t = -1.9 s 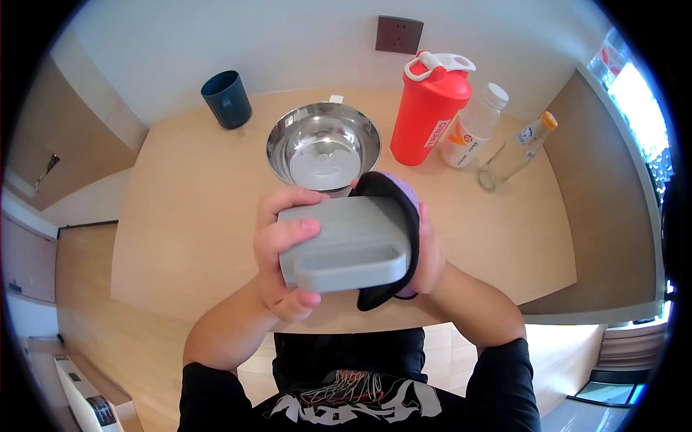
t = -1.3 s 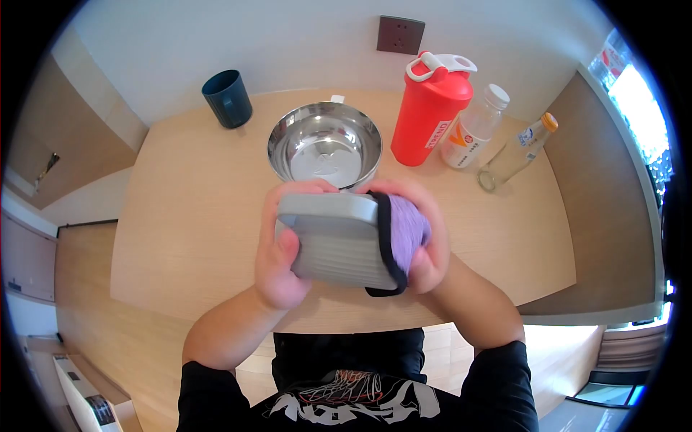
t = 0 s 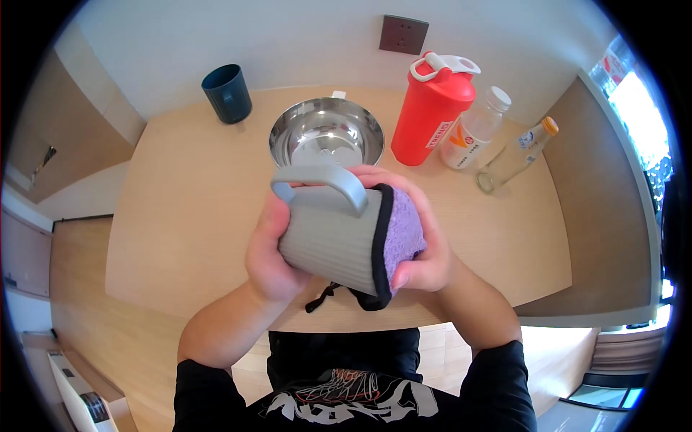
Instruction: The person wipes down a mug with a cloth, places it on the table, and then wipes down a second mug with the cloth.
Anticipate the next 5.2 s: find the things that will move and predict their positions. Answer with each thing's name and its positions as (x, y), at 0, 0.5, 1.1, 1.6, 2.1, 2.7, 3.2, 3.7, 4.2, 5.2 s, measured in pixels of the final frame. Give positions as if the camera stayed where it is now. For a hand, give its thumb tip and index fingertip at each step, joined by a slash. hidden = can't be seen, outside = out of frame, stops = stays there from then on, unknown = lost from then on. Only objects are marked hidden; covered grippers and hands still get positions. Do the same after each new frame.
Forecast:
gray ribbed mug: (333, 234) (362, 217) (345, 249) (367, 247) hidden hidden (363, 268) (358, 277) (387, 272) (368, 317)
purple and black cloth: (398, 238) (435, 170) (470, 197) (416, 212) (338, 229) (353, 226) (384, 230) (385, 249) (413, 263) (330, 368)
left hand: (266, 200)/(319, 179) (345, 285)/(273, 156) (362, 308)/(305, 201) (371, 296)/(366, 221) (380, 293)/(378, 251) (373, 293)/(383, 231) (376, 299)/(383, 240) (355, 310)/(383, 240) (370, 292)/(385, 242) (307, 376)/(357, 284)
right hand: (386, 265)/(369, 168) (434, 165)/(412, 147) (500, 169)/(520, 173) (409, 201)/(418, 148) (396, 297)/(392, 284) (385, 260)/(380, 254) (400, 290)/(407, 290) (414, 306)/(407, 302) (363, 309)/(349, 298) (365, 393)/(313, 333)

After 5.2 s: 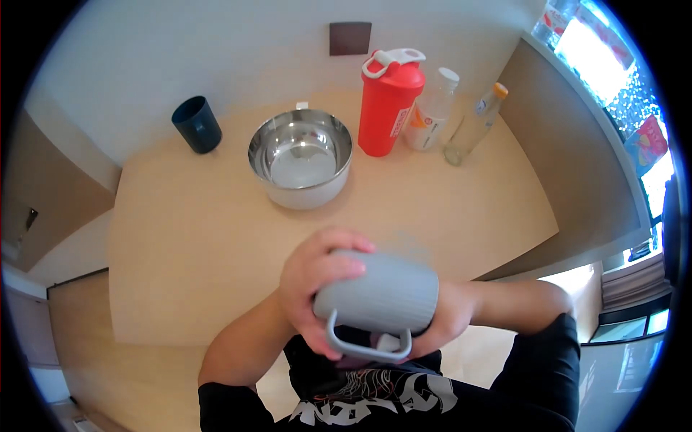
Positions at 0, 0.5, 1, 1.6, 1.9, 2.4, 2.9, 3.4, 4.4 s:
gray ribbed mug: (378, 294) (364, 261) (369, 229) (364, 263) (329, 217) (352, 212) (184, 152) (230, 193) (230, 193)
purple and black cloth: (357, 351) (422, 209) (440, 173) (428, 287) (473, 192) (368, 247) stops
left hand: (340, 361)/(362, 265) (347, 275)/(340, 211) (325, 260)/(317, 177) (361, 302)/(330, 233) (254, 232)/(298, 162) (272, 202)/(322, 174) (134, 184)/(158, 158) (149, 165)/(162, 160) (140, 215)/(127, 171)
right hand: (395, 361)/(336, 317) (402, 332)/(328, 295) (387, 302)/(335, 247) (444, 305)/(388, 265) (520, 193)/(489, 153) (344, 274)/(346, 161) (172, 186)/(152, 93) (186, 170)/(184, 138) (216, 212)/(207, 198)

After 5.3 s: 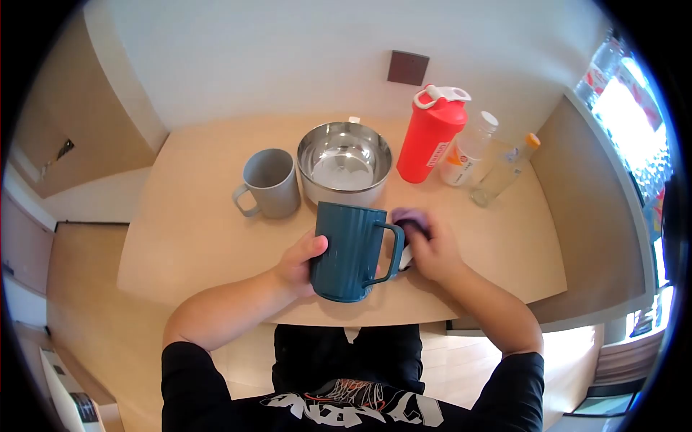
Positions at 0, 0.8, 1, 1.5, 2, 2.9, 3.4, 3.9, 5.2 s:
dark teal ribbed mug: (347, 252) (348, 258) (346, 265) (348, 271) (352, 277) (357, 287) (360, 283) (359, 281) (347, 272)
purple and black cloth: (410, 229) (393, 217) (386, 221) (385, 238) (391, 246) (386, 262) (381, 259) (378, 272) hidden
left hand: (320, 236)/(364, 228) (320, 241)/(356, 229) (315, 228)/(359, 233) (331, 233)/(360, 241) (339, 240)/(361, 242) (354, 255)/(370, 250) (355, 246)/(370, 250) (349, 244)/(365, 248) (340, 231)/(367, 242)
right hand: (403, 228)/(400, 216) (394, 229)/(390, 195) (380, 242)/(380, 214) (376, 256)/(377, 230) (383, 249)/(383, 234) (387, 287)/(375, 253) (370, 271)/(382, 249) (375, 282)/(380, 268) (370, 290)/(373, 269)

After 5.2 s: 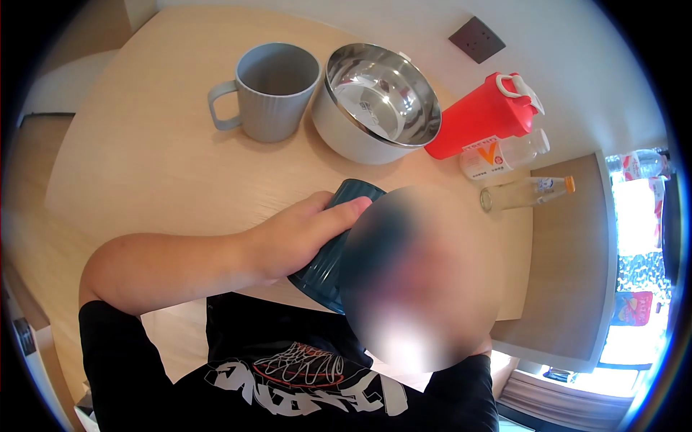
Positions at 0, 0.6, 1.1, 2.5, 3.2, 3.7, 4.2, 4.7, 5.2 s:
dark teal ribbed mug: (341, 246) (352, 241) (351, 243) (358, 253) (361, 262) (358, 256) (353, 253) (351, 248) (363, 245)
purple and black cloth: hidden (395, 240) (379, 274) (448, 246) (401, 295) (379, 319) (372, 310) (398, 270) (412, 258)
left hand: (361, 197)/(383, 218) (360, 193)/(364, 211) (357, 193)/(378, 211) (355, 206)/(366, 204) (352, 202)/(371, 215) (351, 192)/(372, 219) (342, 178)/(373, 219) (333, 182)/(377, 218) (367, 226)/(373, 180)
right hand: (374, 288)/(399, 270) (385, 253)/(417, 219) (391, 285)/(389, 271) (444, 256)/(478, 220) (399, 313)/(412, 298) (390, 334)/(386, 332) (379, 327)/(388, 309) (390, 289)/(411, 269) (400, 286)/(423, 263)

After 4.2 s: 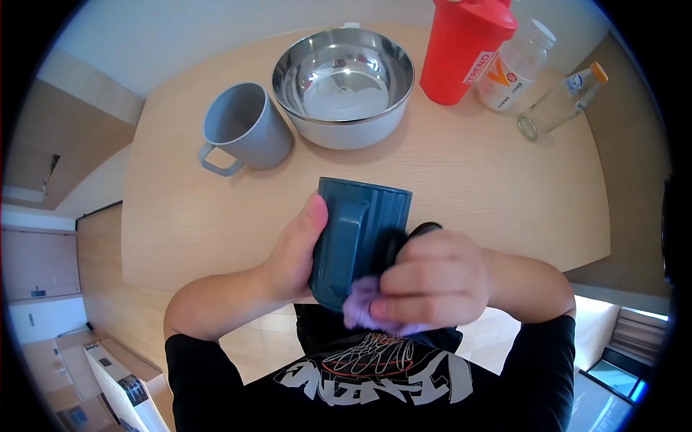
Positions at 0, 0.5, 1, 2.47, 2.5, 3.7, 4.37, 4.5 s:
dark teal ribbed mug: (358, 244) (356, 239) (351, 238) (352, 247) (353, 247) (359, 224) (360, 235) (357, 235)
purple and black cloth: (373, 302) (388, 255) (397, 239) (417, 218) (415, 217) (389, 267) (416, 236) (423, 225)
left hand: (310, 181)/(378, 201) (312, 185)/(380, 199) (318, 226)/(357, 165) (322, 210)/(377, 207) (323, 208)/(378, 205) (343, 250)/(362, 180) (338, 254)/(356, 183) (337, 251)/(359, 182)
right hand: (391, 317)/(383, 300) (392, 275)/(393, 254) (401, 270)/(402, 244) (410, 242)/(421, 205) (411, 238)/(422, 201) (396, 284)/(398, 267) (411, 260)/(425, 230) (416, 245)/(435, 208)

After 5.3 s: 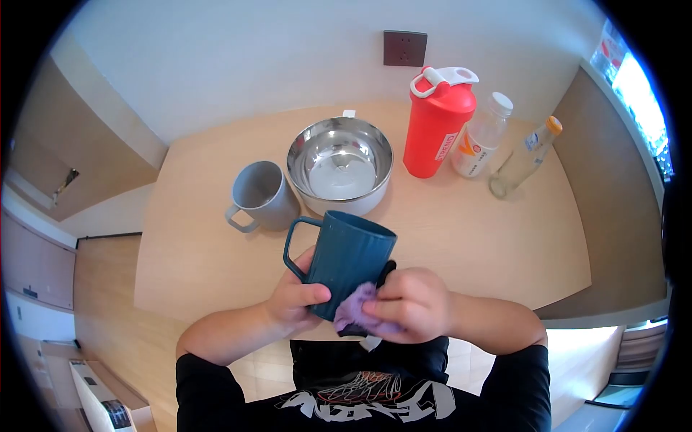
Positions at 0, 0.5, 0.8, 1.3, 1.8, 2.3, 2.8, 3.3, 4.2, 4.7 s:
purple and black cloth: (362, 309) (361, 307) (391, 266) (393, 259) (397, 268) (367, 311) (363, 319) (399, 263) (381, 281) (383, 280)
left hand: (327, 292)/(356, 243) (323, 280)/(341, 236) (322, 295)/(341, 245) (324, 274)/(343, 238) (322, 287)/(336, 248) (312, 287)/(334, 244) (310, 290)/(313, 230) (311, 280)/(323, 231) (303, 278)/(324, 232) (332, 308)/(323, 236)
right hand: (372, 321)/(368, 307) (378, 320)/(367, 305) (390, 283)/(393, 258) (388, 270)/(397, 243) (394, 277)/(403, 249) (377, 321)/(377, 303) (374, 329)/(369, 314) (394, 272)/(403, 247) (384, 290)/(384, 270) (383, 289)/(386, 267)

